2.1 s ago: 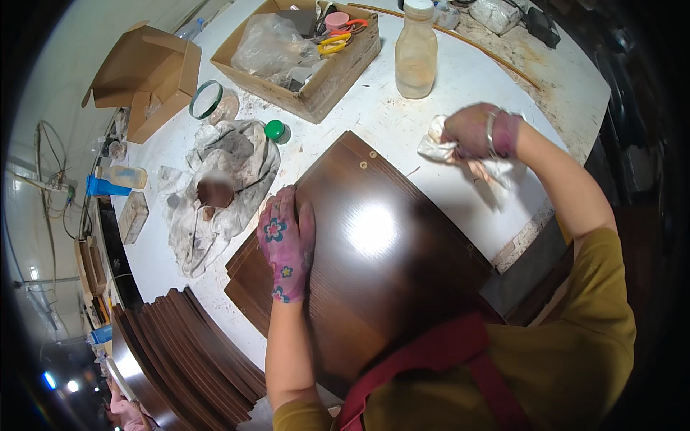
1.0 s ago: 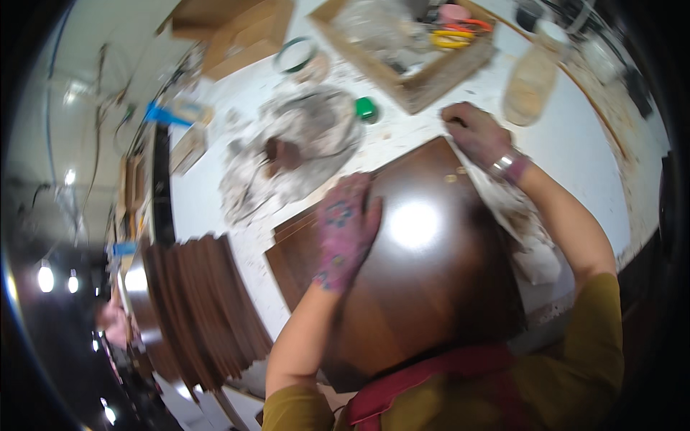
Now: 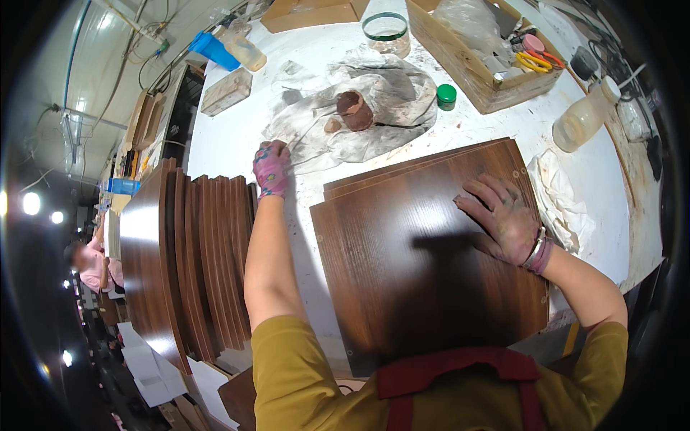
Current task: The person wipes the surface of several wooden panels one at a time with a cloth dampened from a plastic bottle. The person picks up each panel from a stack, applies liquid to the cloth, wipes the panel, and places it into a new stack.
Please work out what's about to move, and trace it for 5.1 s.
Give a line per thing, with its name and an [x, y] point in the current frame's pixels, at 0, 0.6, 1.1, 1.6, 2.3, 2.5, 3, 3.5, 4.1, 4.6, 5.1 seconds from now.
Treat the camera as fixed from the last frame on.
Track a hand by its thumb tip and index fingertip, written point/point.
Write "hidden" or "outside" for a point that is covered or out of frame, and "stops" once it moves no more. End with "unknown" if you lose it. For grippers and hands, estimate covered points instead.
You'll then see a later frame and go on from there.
white wiping cloth: [562, 200] [562, 200] [562, 200] [562, 200] [562, 200] [562, 200] [562, 200] [562, 200] [549, 193] [537, 135] [569, 207]
dark brown wooden panel: [429, 253] [429, 253] [429, 253] [429, 253] [429, 253] [429, 253] [429, 253] [429, 253] [429, 253] [452, 256] [443, 250]
thin metal scraper blade: [291, 164] [498, 126] [496, 134] [498, 134] [498, 133] [499, 136] [502, 136] [502, 136] hidden hidden hidden
left hand: [286, 150]/[285, 148] [487, 127]/[491, 120] [473, 132]/[493, 121] [483, 132]/[494, 123] [482, 133]/[491, 124] [486, 134]/[494, 127] [490, 134]/[498, 128] [490, 133]/[498, 128] [345, 146]/[345, 128] [419, 172]/[415, 155] [293, 227]/[287, 205]
right hand: [478, 238]/[463, 202] [460, 239]/[451, 202] [457, 238]/[451, 205] [458, 237]/[456, 207] [459, 236]/[459, 210] [459, 236]/[460, 211] [460, 236]/[461, 211] [459, 236]/[460, 210] [549, 225]/[550, 193] [535, 147]/[524, 124] [566, 188]/[564, 164]

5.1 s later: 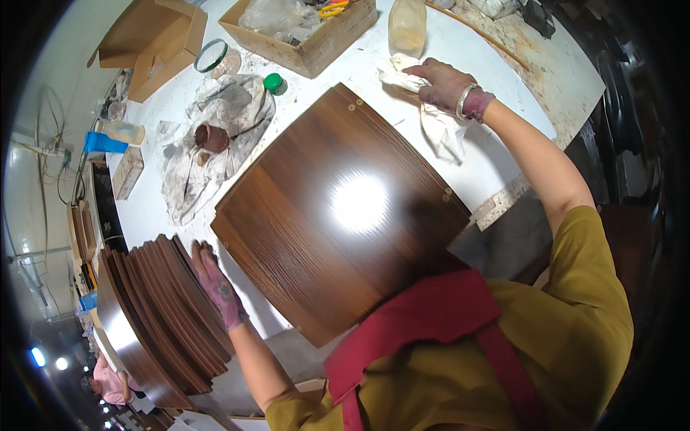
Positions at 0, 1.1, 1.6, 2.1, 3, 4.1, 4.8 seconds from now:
white wiping cloth: [429, 108] [251, 185] [260, 241] [348, 227] [460, 109] stops
dark brown wooden panel: [124, 334] [124, 334] [124, 334] [124, 334] [124, 334] [143, 387] [233, 334]
left hand: [203, 255]/[195, 242] [285, 277]/[261, 272] [279, 280]/[261, 270] [266, 281]/[257, 267] [163, 349]/[154, 329] [160, 405]/[171, 404] [221, 370]/[222, 350]
right hand: [415, 94]/[407, 75] [241, 184]/[231, 185] [272, 247]/[253, 253] [377, 231]/[346, 239] [366, 154]/[351, 128] [150, 336]/[147, 321] [375, 221]/[362, 183]

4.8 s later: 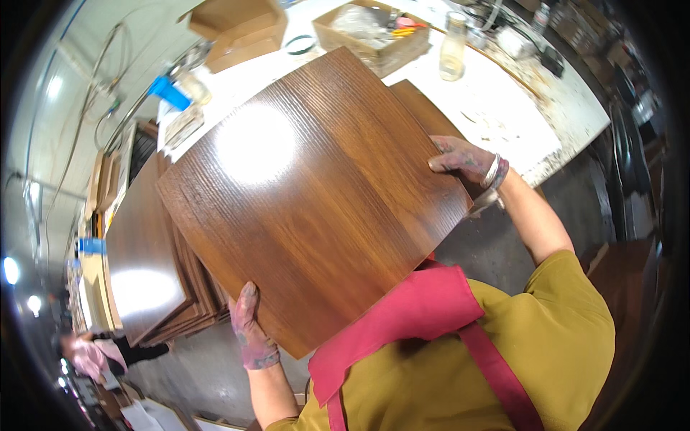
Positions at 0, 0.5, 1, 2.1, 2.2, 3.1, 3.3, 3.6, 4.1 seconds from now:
white wiping cloth: [487, 121] [486, 138] [337, 189] [423, 107] [428, 105] [390, 210] [366, 242] [363, 257] [403, 149]
dark brown wooden panel: [313, 194] [388, 186] [381, 184] [377, 189] [379, 188] [376, 187] [381, 177] [392, 171] [377, 180]
left hand: [245, 286]/[252, 270] [317, 238]/[320, 233] [326, 236]/[324, 236] [319, 236]/[321, 240] [320, 235]/[322, 239] [310, 224]/[317, 224] [306, 226]/[317, 229] [309, 224]/[314, 232] [306, 224]/[310, 237]
right hand: [430, 163]/[419, 145] [487, 120]/[479, 109] [356, 203]/[339, 198] [414, 110]/[404, 103] [414, 106]/[406, 99] [395, 257]/[381, 251] [385, 272]/[374, 269] [380, 278]/[372, 270] [426, 167]/[410, 160]

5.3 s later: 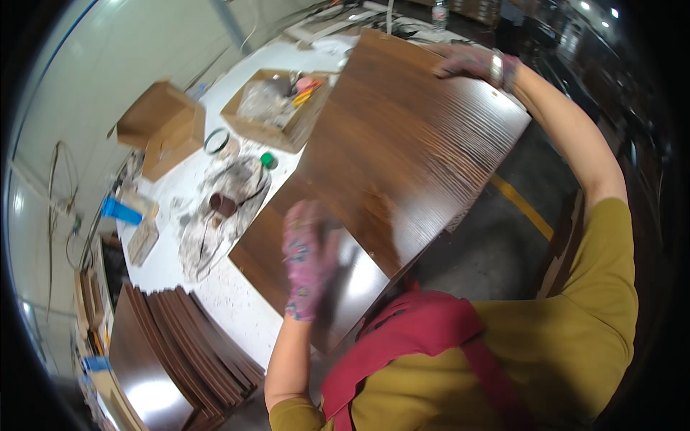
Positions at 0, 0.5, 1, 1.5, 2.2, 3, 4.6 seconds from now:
white wiping cloth: hidden [404, 142] [401, 145] [294, 178] [318, 158] [261, 224] [432, 173]
dark brown wooden panel: [404, 145] [332, 241] [330, 241] [328, 255] [331, 251] [323, 261] [333, 253]
left hand: [326, 237]/[305, 211] [270, 287]/[246, 283] [274, 279]/[246, 282] [277, 283]/[249, 283] [277, 283]/[249, 283] [275, 283]/[250, 282] [267, 228]/[249, 215]
right hand: [428, 78]/[405, 59] [371, 180]/[358, 167] [400, 145]/[402, 124] [300, 179]/[292, 172] [317, 165]/[311, 157] [272, 229]/[260, 222] [443, 172]/[428, 149]

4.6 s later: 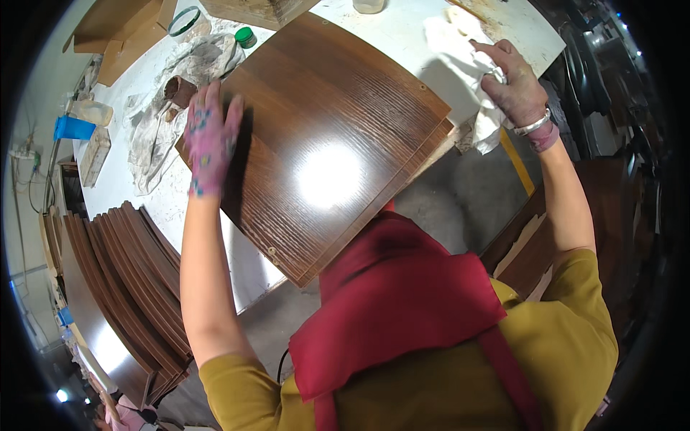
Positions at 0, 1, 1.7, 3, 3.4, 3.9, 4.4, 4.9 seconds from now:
white wiping cloth: [472, 73] [296, 135] [176, 276] [339, 141] [227, 147] [338, 7] [213, 216] [222, 72]
dark brown wooden panel: [318, 145] [312, 161] [312, 161] hidden hidden hidden hidden hidden
dark brown wooden panel: [97, 323] [97, 323] [110, 316] [317, 159] [311, 157] [296, 161] [280, 166] [267, 180]
left hand: [236, 105]/[213, 89] [90, 371]/[78, 362] [144, 397]/[135, 389] [262, 264]/[247, 237] [244, 244]/[235, 230] [248, 240]/[237, 227] [252, 241]/[239, 226] [252, 242]/[240, 221]
right hand: [487, 77]/[474, 45] [321, 118]/[299, 115] [122, 283]/[116, 281] [362, 159]/[331, 145] [268, 175]/[235, 161] [347, 19]/[330, 1] [233, 204]/[207, 206] [228, 98]/[221, 85]

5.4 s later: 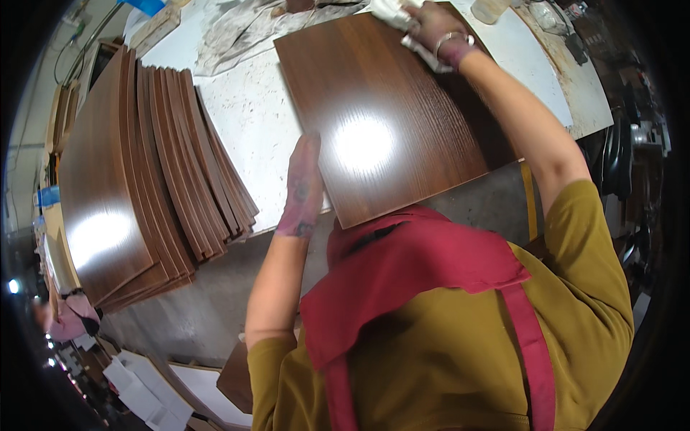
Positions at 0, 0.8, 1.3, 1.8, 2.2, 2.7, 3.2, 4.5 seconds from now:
white wiping cloth: [404, 22] [411, 160] [472, 121] [407, 172] [455, 146] [445, 159] [563, 136] [463, 55]
dark brown wooden panel: [388, 113] [399, 107] [390, 110] [395, 107] [394, 108] [398, 108] [408, 106] [423, 111]
left hand: [314, 136]/[330, 132] [321, 135]/[323, 145] [312, 104]/[305, 107] [317, 100]/[309, 103] [315, 99]/[308, 103] [314, 96]/[307, 101] [309, 99]/[302, 103] [411, 11]/[392, 4]
right hand: [406, 25]/[401, 13] [442, 196]/[420, 179] [503, 156]/[481, 133] [435, 207]/[416, 197] [479, 195]/[460, 167] [466, 193]/[453, 178] [568, 141]/[569, 125] [463, 41]/[460, 32]

